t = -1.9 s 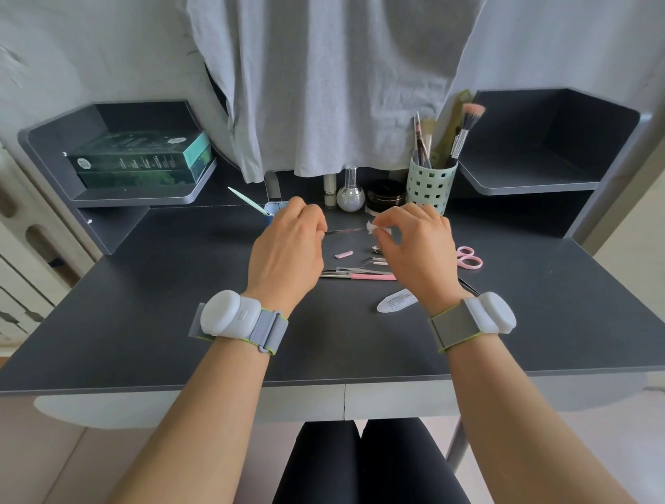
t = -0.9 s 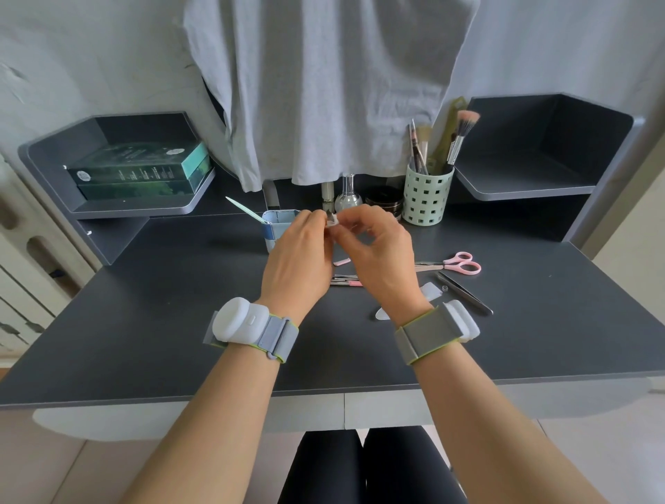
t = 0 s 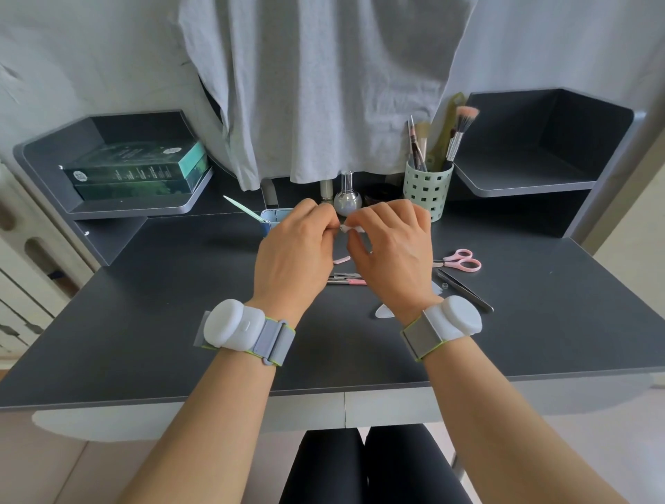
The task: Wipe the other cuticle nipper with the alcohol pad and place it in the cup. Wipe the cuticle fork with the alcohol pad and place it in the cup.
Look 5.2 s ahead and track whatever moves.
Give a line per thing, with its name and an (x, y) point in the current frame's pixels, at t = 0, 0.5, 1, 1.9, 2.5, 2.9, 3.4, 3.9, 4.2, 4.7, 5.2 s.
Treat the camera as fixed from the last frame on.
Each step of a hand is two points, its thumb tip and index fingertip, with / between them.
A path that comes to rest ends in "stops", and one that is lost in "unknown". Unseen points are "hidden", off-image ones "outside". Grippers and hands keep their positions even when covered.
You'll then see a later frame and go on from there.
white alcohol pad: (348, 228) (365, 225) (371, 226) (316, 203) (304, 208) (302, 212) (310, 216) (334, 220) (348, 223) (376, 234) (383, 239)
slim metal cuticle tool: (341, 225) (343, 225) (331, 222) (274, 204) (277, 217) hidden hidden hidden hidden hidden hidden
left hand: (328, 222)/(329, 232) (324, 224)/(328, 233) (307, 220)/(313, 229) (249, 195)/(255, 200) (261, 211)/(262, 205) (268, 220)/(267, 213) (268, 221)/(271, 212) (287, 223)/(289, 217) (308, 219)/(310, 222) (349, 254)/(352, 260) (354, 264)/(360, 267)
right hand: (356, 227)/(354, 226) (373, 225)/(369, 222) (379, 226)/(373, 224) (326, 205)/(320, 204) (311, 209)/(306, 208) (308, 210)/(304, 210) (318, 217)/(313, 216) (342, 222)/(337, 220) (356, 224)/(351, 222) (383, 234)/(378, 233) (392, 241)/(386, 239)

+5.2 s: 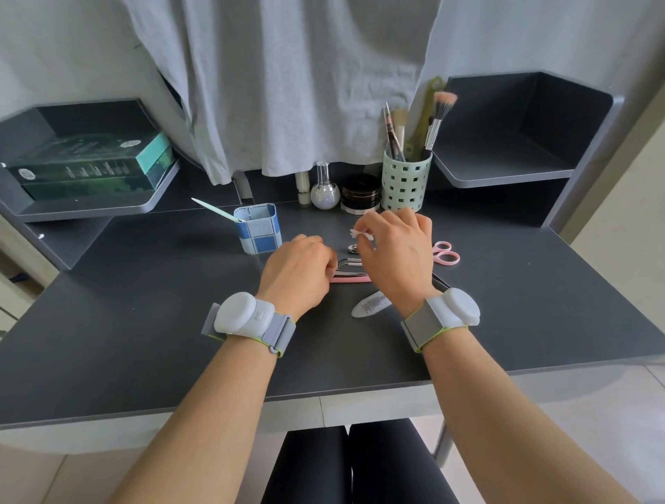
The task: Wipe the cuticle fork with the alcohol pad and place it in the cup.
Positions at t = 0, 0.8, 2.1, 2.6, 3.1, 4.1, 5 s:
white alcohol pad: (359, 234) (357, 233) (325, 235) (339, 227) (334, 227) hidden (328, 237)
two-pronged metal tweezers: (350, 273) (343, 265) (333, 227) (326, 236) (324, 236) hidden (305, 230)
left hand: (330, 261)/(337, 263) (325, 256)/(328, 256) (312, 231)/(312, 230) (314, 230)/(315, 230) (313, 229)/(315, 230) (323, 207)/(313, 222) (295, 205)/(296, 221)
right hand: (369, 236)/(363, 234) (366, 233)/(360, 233) (331, 230)/(323, 242) (341, 225)/(336, 232) (341, 223)/(332, 235) (324, 225)/(332, 241) (334, 233)/(336, 236)

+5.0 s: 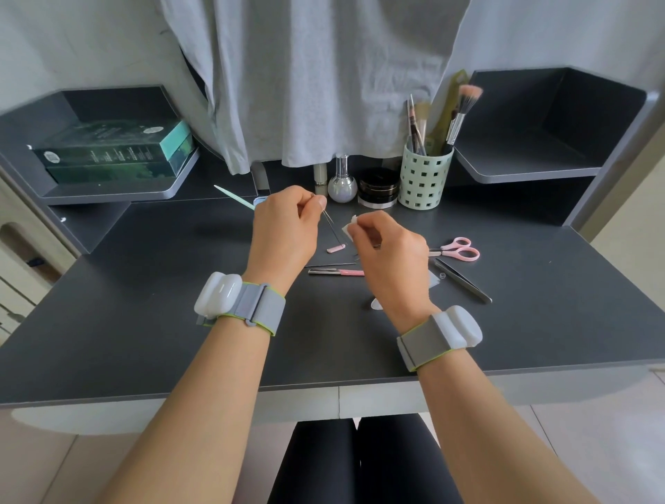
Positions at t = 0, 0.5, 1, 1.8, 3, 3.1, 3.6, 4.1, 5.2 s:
white alcohol pad: (349, 229) (347, 231) (339, 231) (335, 223) (339, 231) (334, 232) (335, 229) (330, 217) (343, 229)
left hand: (319, 194)/(317, 211) (321, 193)/(319, 210) (320, 194)/(320, 211) (323, 195)/(325, 212) (313, 184)/(317, 201) (318, 185)/(322, 201) (319, 188)/(323, 204) (323, 187)/(326, 203) (322, 179)/(325, 198)
right hand: (355, 224)/(357, 228) (352, 225)/(355, 234) (343, 228)/(347, 237) (341, 224)/(345, 234) (346, 228)/(351, 238) (341, 228)/(347, 238) (340, 226)/(347, 237) (334, 213)/(345, 225) (348, 231)/(355, 242)

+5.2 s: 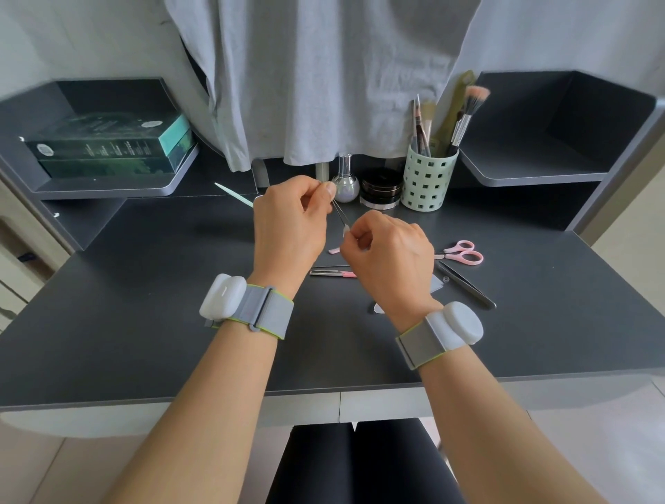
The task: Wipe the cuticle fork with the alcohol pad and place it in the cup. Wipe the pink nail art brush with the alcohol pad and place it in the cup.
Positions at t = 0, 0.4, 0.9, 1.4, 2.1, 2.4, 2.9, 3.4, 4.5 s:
white alcohol pad: (346, 231) (347, 236) (332, 205) (320, 195) (316, 202) (322, 203) (350, 208) (371, 223) (400, 225)
two-pronged metal tweezers: (339, 212) (331, 206) (293, 179) (273, 183) hidden hidden hidden hidden hidden
pink-handled nail tool with metal tip: (349, 274) (349, 274) (349, 274) (349, 274) (349, 274) (349, 274) (349, 274) (349, 274) (386, 249)
left hand: (327, 179)/(330, 199) (315, 171)/(318, 189) (281, 141)/(280, 158) (269, 154)/(268, 164) (275, 185)/(275, 201) (283, 183)/(280, 186) (306, 190)/(313, 199) (358, 252)/(361, 260) (374, 241)/(367, 246)
right hand: (351, 233)/(359, 243) (352, 236)/(362, 249) (337, 201)/(344, 216) (324, 191)/(331, 207) (319, 196)/(327, 210) (326, 198)/(334, 212) (354, 201)/(360, 214) (376, 216)/(382, 227) (408, 217)/(409, 231)

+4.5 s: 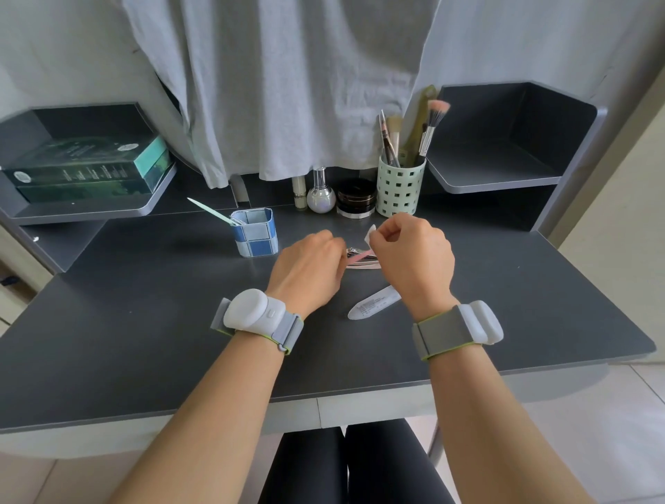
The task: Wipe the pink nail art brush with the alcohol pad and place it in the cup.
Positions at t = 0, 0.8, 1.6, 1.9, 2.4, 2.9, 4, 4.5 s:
white alcohol pad: (370, 234) (331, 236) (303, 249) (295, 251) (307, 258) (318, 263) (307, 244) (301, 241)
pink-handled nail tool with metal tip: (354, 259) (293, 228) (281, 237) (279, 237) (275, 240) (276, 240) (277, 223) (276, 226)
left hand: (347, 250)/(341, 255) (290, 211)/(289, 225) (274, 224)/(274, 232) (271, 225)/(273, 234) (263, 227)/(273, 235) (261, 226)/(269, 234) (258, 218)/(267, 220) (258, 223)/(268, 224)
right hand: (377, 226)/(379, 239) (339, 224)/(340, 235) (308, 242)/(307, 247) (302, 248)/(301, 250) (314, 255)/(310, 258) (328, 259)/(317, 260) (310, 251)/(311, 248) (300, 245)/(296, 241)

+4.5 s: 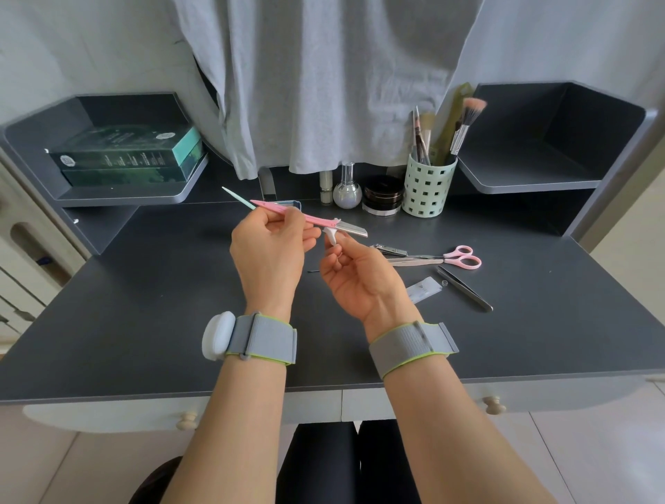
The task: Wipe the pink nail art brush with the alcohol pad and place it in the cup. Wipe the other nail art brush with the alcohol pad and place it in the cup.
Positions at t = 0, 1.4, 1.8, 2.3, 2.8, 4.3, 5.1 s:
white alcohol pad: (330, 235) (361, 229) (361, 220) (330, 198) (323, 197) (339, 203) (352, 210)
pink-handled nail tool with metal tip: (309, 218) (303, 215) (285, 202) (259, 175) (263, 182) hidden (260, 209)
left hand: (291, 214)/(300, 216) (282, 212)/(291, 214) (267, 196)/(277, 200) (248, 166)/(255, 175) (254, 171)/(261, 173) (264, 176)/(256, 161) (329, 259)/(331, 258)
right hand: (329, 238)/(326, 234) (354, 244)/(352, 229) (362, 231)/(358, 220) (336, 207)/(332, 196) (329, 207)/(323, 196) (345, 212)/(340, 201) (357, 221)/(354, 209)

